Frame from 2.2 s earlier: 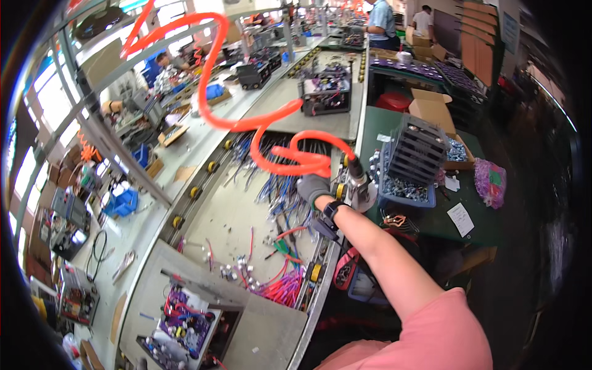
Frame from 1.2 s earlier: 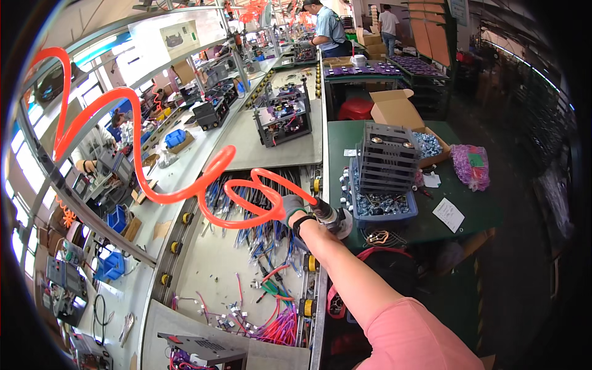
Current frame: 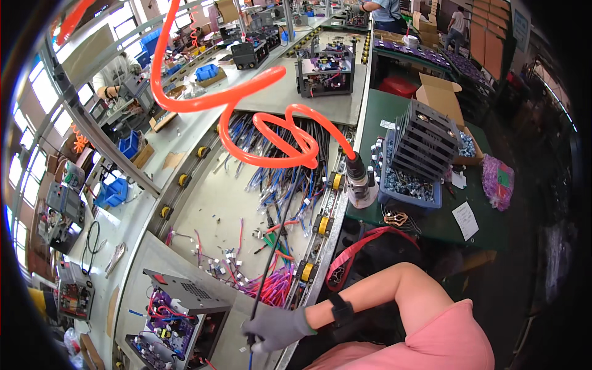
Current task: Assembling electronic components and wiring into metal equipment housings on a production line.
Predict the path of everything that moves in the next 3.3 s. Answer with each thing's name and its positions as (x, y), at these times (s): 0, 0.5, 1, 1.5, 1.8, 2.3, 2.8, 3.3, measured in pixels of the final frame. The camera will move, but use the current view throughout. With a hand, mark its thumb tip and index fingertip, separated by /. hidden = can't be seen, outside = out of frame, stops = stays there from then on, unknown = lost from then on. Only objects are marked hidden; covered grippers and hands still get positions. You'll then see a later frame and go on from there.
black power cable with blue wire ends: (276, 245) (253, 261) stops
black power cable with blue wire ends: hidden hidden (316, 152) (301, 143) (287, 234) (287, 291) (276, 303) outside
left hand: outside/(151, 366) outside outside outside outside outside outside/(250, 367) outside
right hand: (254, 348)/(253, 337) (278, 163)/(278, 154) (316, 164)/(313, 155) (289, 160)/(300, 160) (277, 280)/(290, 271) (262, 345)/(246, 340) (269, 351)/(252, 344) outside

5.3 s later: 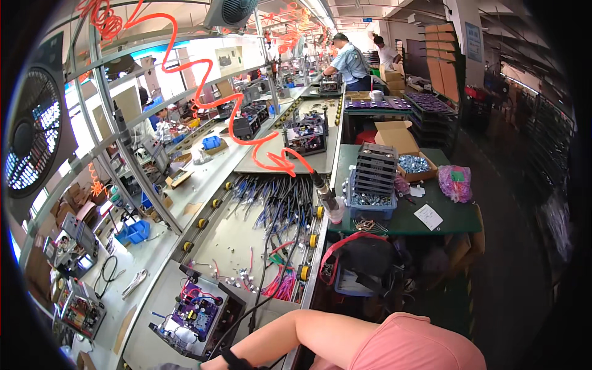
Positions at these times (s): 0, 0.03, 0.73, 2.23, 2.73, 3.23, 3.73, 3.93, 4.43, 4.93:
black power cable with blue wire ends: (278, 287) (279, 287) (256, 304) (211, 337) (232, 331) (229, 331) (216, 341) (227, 333) (218, 333) (222, 331)
right hand: outside outside outside outside/(172, 366) outside/(174, 368) outside/(170, 365) outside outside/(162, 369) outside/(171, 368) outside/(166, 367)

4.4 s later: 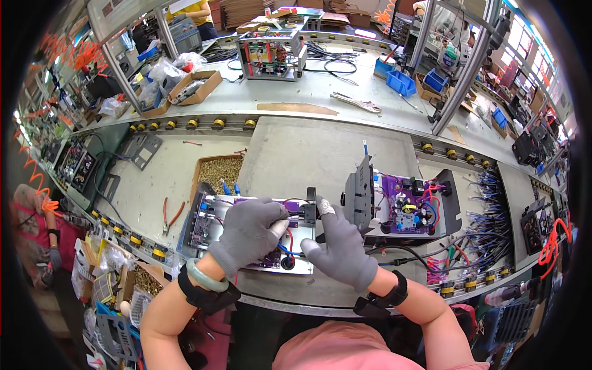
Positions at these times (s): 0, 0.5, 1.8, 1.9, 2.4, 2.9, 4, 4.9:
black power cable with blue wire ends: (444, 250) (444, 250) (484, 233) (482, 233) (476, 234) (469, 243) (474, 238) (465, 239)
black power cable with blue wire ends: (427, 266) (428, 268) (379, 276) stops
left hand: (287, 221)/(284, 218) (288, 226)/(287, 221) (455, 216)/(456, 210) (447, 214)/(450, 207) (441, 220)/(443, 215) (434, 225)/(429, 221) (448, 191)/(443, 186) (426, 199)/(421, 194)
right hand: (308, 242)/(320, 199) (302, 233)/(320, 194) (451, 223)/(452, 212) (452, 216)/(453, 207) (458, 217)/(457, 214) (442, 224)/(446, 221) (452, 195)/(450, 186) (440, 207)/(440, 186)

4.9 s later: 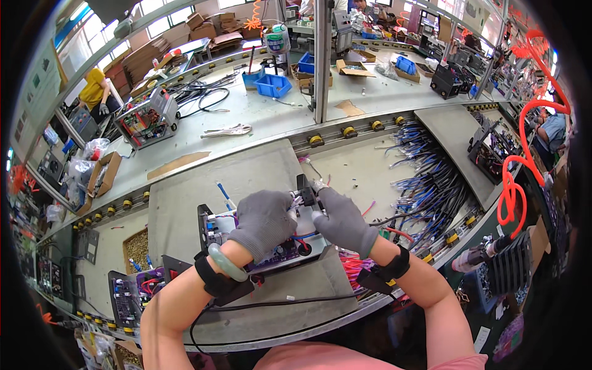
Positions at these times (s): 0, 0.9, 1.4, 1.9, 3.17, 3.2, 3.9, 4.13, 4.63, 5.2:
black power cable with blue wire ends: (393, 218) (402, 221) (389, 220) (390, 223) (382, 194) stops
metal housing with purple circuit board: (153, 294) (153, 294) (153, 294) (153, 294) (155, 293) (154, 291) (154, 297) (174, 292) (207, 288) (207, 288)
metal housing with purple circuit board: (264, 229) (264, 229) (264, 229) (264, 229) (264, 222) (263, 218) (274, 233) (262, 242) (306, 225) (321, 226)
gray conveyor pallet board: (242, 248) (242, 248) (242, 248) (242, 248) (242, 248) (242, 248) (242, 248) (247, 237) (279, 224) (285, 216)
left hand: (290, 216)/(284, 213) (304, 215)/(304, 211) (291, 217)/(290, 208) (291, 217)/(293, 207) (156, 305)/(136, 286) (153, 301)/(134, 281) (136, 306)/(147, 297) (165, 323)/(161, 314) (177, 306)/(193, 300) (146, 305)/(139, 296)
right hand: (318, 215)/(316, 188) (311, 206)/(312, 197) (316, 202)/(314, 184) (321, 205)/(315, 190) (264, 242)/(253, 216) (262, 233)/(252, 204) (275, 222)/(272, 201) (272, 217)/(265, 195) (292, 249)/(300, 220) (326, 259)/(315, 240)

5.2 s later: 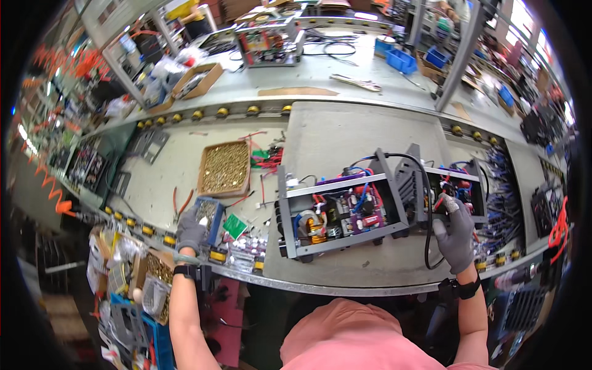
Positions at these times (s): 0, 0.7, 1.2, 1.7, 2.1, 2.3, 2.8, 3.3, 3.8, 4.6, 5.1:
pneumatic screwdriver with orange coiled hose: hidden hidden hidden (477, 268) (451, 275) (446, 347) (417, 280) (424, 253) (476, 308) (517, 344) hidden
left hand: (208, 219)/(203, 207) (210, 225)/(204, 218) (159, 286)/(153, 278) (172, 278)/(169, 264) (142, 274)/(142, 269) (138, 277)/(142, 272) (287, 293)/(293, 292) (370, 269)/(385, 272) (371, 262)/(374, 280) (377, 275)/(382, 291) (370, 268)/(383, 284)
right hand: (443, 220)/(444, 200) (510, 287)/(514, 281) unknown

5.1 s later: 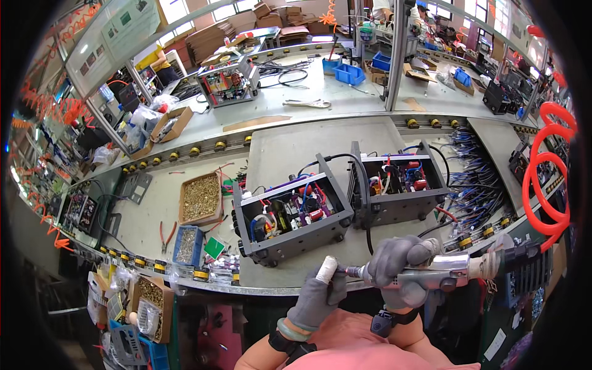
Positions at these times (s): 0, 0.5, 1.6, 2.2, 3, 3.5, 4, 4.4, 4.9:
pneumatic screwdriver with orange coiled hose: (435, 272) (447, 235) (424, 213) (337, 145) (255, 161) (319, 156) (319, 261) (318, 262) (379, 259)
left hand: (324, 258)/(343, 272) (240, 208)/(245, 210) (275, 227)/(270, 210) (278, 216)/(275, 211) (275, 225)/(270, 223) (226, 262)/(229, 247) (287, 259)/(299, 249) (277, 259)/(295, 258) (283, 265)/(301, 257)
right hand: (408, 298)/(412, 253) (406, 248)/(400, 226) (401, 226)/(409, 190) (307, 155)/(314, 134) (245, 185)/(244, 168) (281, 190)/(274, 170) (328, 260)/(316, 219) (333, 254)/(325, 213) (373, 267)/(357, 224)

